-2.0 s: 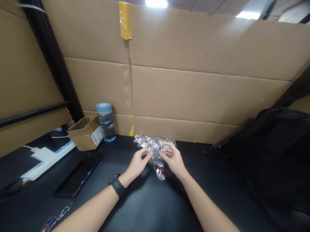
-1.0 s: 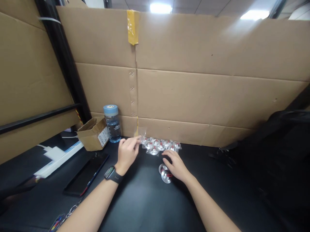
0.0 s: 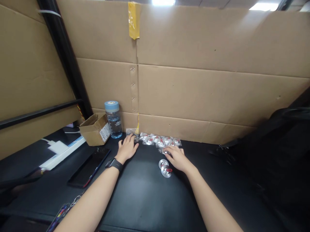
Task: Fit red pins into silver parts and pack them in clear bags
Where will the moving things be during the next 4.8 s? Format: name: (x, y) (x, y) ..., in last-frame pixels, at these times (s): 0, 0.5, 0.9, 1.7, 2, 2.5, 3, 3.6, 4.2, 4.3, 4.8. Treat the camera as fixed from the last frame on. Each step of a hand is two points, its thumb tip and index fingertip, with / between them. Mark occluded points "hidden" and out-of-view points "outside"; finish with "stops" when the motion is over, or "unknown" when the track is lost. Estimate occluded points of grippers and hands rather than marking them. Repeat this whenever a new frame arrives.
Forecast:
clear plastic bag: (164, 150) (166, 154) (166, 155) (167, 153) (168, 154) (159, 151) (155, 151) (132, 135) stops
clear plastic bag: hidden hidden hidden hidden hidden hidden hidden (173, 144) (175, 145) (175, 149) (165, 156)
left hand: (137, 143)/(136, 137) (147, 145)/(148, 139) (161, 160)/(163, 153) (159, 157)/(166, 157) (161, 159)/(163, 160) (157, 153)/(160, 154) (150, 147)/(152, 150) (135, 143)/(135, 140) (145, 144)/(147, 139) (150, 147)/(151, 142) (160, 160)/(161, 149)
right hand: (166, 154)/(163, 152) (172, 150)/(169, 147) (171, 150)/(168, 148) (170, 148)/(172, 139) (174, 146)/(174, 140) (165, 153)/(160, 148) (176, 143)/(174, 135) (175, 150)/(172, 145) (180, 146)/(177, 143) (182, 143)/(178, 141) (170, 148)/(166, 146)

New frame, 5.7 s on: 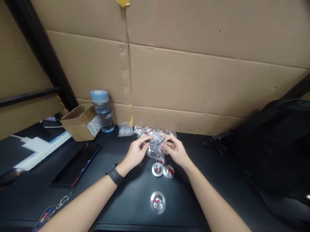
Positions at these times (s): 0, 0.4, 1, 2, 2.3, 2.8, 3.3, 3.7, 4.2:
clear plastic bag: (156, 148) (157, 145) (144, 132) (125, 129) stops
clear plastic bag: hidden hidden hidden hidden hidden (145, 138) (146, 141) (145, 142) (155, 151)
silver disc with red pin: (157, 202) (157, 202) (157, 202) (151, 190) (152, 189) (167, 148) (169, 148) hidden hidden
silver disc with red pin: hidden hidden hidden hidden hidden (145, 138) (145, 140) (146, 141) (154, 152)
left hand: (149, 144)/(153, 137) (153, 148)/(154, 141) (140, 139)/(145, 139) (143, 144)/(146, 135) (145, 144)/(147, 137) (144, 144)/(146, 138) (142, 144)/(147, 140) (145, 140)/(147, 135) (158, 156)/(157, 140)
right hand: (163, 145)/(164, 141) (160, 149)/(160, 136) (165, 143)/(165, 131) (152, 193)/(146, 193) (152, 189)/(147, 191) (167, 145)/(166, 141) (170, 143)/(169, 141) (164, 145)/(162, 140) (161, 147)/(161, 148)

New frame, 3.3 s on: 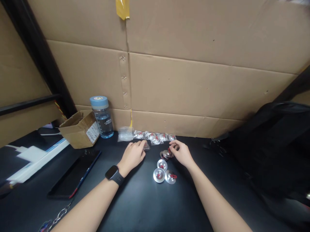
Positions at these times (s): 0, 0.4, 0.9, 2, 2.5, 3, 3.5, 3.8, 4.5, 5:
clear plastic bag: (146, 146) (146, 147) (157, 157) (159, 151) (160, 151) (158, 151) (156, 155) (159, 148) (125, 132) (123, 134)
silver disc with red pin: (146, 146) (146, 146) (155, 157) (156, 156) (153, 163) stops
left hand: (143, 150)/(147, 145) (145, 145)/(147, 139) (159, 162)/(158, 145) (158, 157)/(160, 154) (155, 150)/(157, 149) (154, 149)/(148, 142) (154, 153)/(155, 141) (159, 162)/(159, 146) (132, 141)/(132, 139) (132, 141)/(133, 136)
right hand: (170, 147)/(169, 145) (164, 150)/(162, 145) (162, 152)/(161, 153) (165, 147)/(164, 149) (166, 146)/(165, 146) (163, 150)/(165, 140) (162, 154)/(161, 151) (163, 153)/(163, 140) (167, 148)/(166, 142) (162, 148)/(156, 140)

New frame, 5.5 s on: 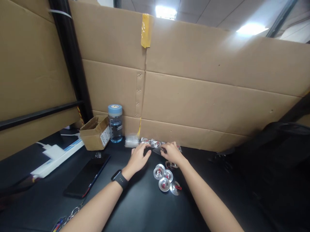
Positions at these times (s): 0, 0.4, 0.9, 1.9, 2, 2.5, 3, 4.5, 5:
clear plastic bag: (157, 150) (164, 165) (164, 162) (144, 142) (136, 138) (134, 140) (135, 141) (135, 141) hidden
clear plastic bag: hidden hidden hidden hidden (168, 147) (166, 147) (168, 148) (160, 150) (146, 142)
silver disc with red pin: hidden (163, 170) (165, 172) (161, 180) (161, 180) (161, 180) (161, 180) hidden hidden
silver disc with red pin: hidden hidden hidden hidden hidden hidden (168, 147) (160, 184) (160, 184)
left hand: (150, 151)/(151, 146) (161, 167)/(161, 151) (160, 162)/(162, 159) (142, 147)/(147, 147) (137, 145)/(140, 144) (138, 148)/(139, 144) (152, 151)/(153, 146) (155, 153)/(152, 147) (142, 148)/(146, 147)
right hand: (162, 152)/(160, 151) (168, 160)/(167, 158) (166, 154)/(165, 156) (163, 142)/(163, 138) (167, 142)/(166, 139) (169, 151)/(165, 145) (170, 141)/(166, 141) (165, 149)/(160, 140) (165, 147)/(163, 142)

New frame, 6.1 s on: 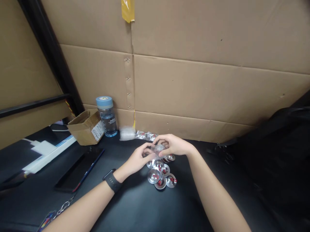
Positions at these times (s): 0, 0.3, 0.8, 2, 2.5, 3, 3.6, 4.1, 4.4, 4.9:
clear plastic bag: (157, 150) (159, 155) (158, 155) (152, 142) (128, 133) stops
clear plastic bag: (151, 137) (151, 137) (151, 137) (151, 137) (151, 137) (157, 140) (158, 156) (158, 153) (155, 148) (152, 140)
silver disc with red pin: (157, 151) (159, 155) (158, 160) (157, 165) (157, 165) (157, 165) hidden hidden hidden hidden
silver disc with red pin: hidden hidden hidden hidden hidden (157, 139) (158, 158) (157, 159) (153, 162) (153, 162)
left hand: (156, 154)/(156, 147) (156, 162)/(157, 151) (156, 161)/(157, 155) (150, 151)/(153, 147) (129, 141)/(131, 138) (141, 141)/(142, 137) (155, 164)/(157, 153) (157, 162)/(158, 157) (153, 149)/(154, 152) (148, 149)/(147, 140)
right hand: (159, 157)/(153, 146) (158, 153)/(157, 150) (159, 151)/(158, 151) (156, 139)/(156, 134) (155, 145)/(151, 137) (161, 137)/(158, 136) (161, 153)/(154, 152) (159, 149)/(154, 148) (158, 145)/(154, 138) (157, 144)/(156, 131)

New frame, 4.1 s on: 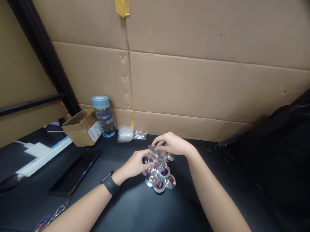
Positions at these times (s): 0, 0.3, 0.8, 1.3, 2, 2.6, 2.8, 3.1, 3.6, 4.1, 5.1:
clear plastic bag: (156, 155) (154, 149) (151, 141) (125, 133) (124, 135) (124, 135) (124, 135) (124, 135) (124, 135) hidden hidden
clear plastic bag: (140, 135) (140, 135) (140, 135) (139, 136) (152, 145) (157, 153) (156, 147) (156, 143) (149, 144) (129, 138) (126, 131)
silver disc with red pin: (140, 135) (140, 135) (140, 135) (140, 136) (152, 144) (151, 199) stops
left hand: (156, 164)/(157, 158) (151, 150)/(152, 153) (147, 149)/(145, 141) (128, 138)/(129, 139) (144, 144)/(144, 140) (153, 158)/(155, 149) (150, 152)/(148, 142) (149, 154)/(147, 144) (147, 151)/(151, 152) (129, 145)/(132, 148) (127, 135)/(127, 137)
right hand: (157, 150)/(152, 148) (156, 146)/(152, 139) (156, 144)/(155, 131) (143, 141)/(141, 134) (155, 142)/(153, 144) (162, 146)/(159, 149) (159, 147)/(154, 139) (158, 142)/(156, 130) (156, 146)/(153, 134) (159, 140)/(156, 137) (158, 144)/(156, 141)

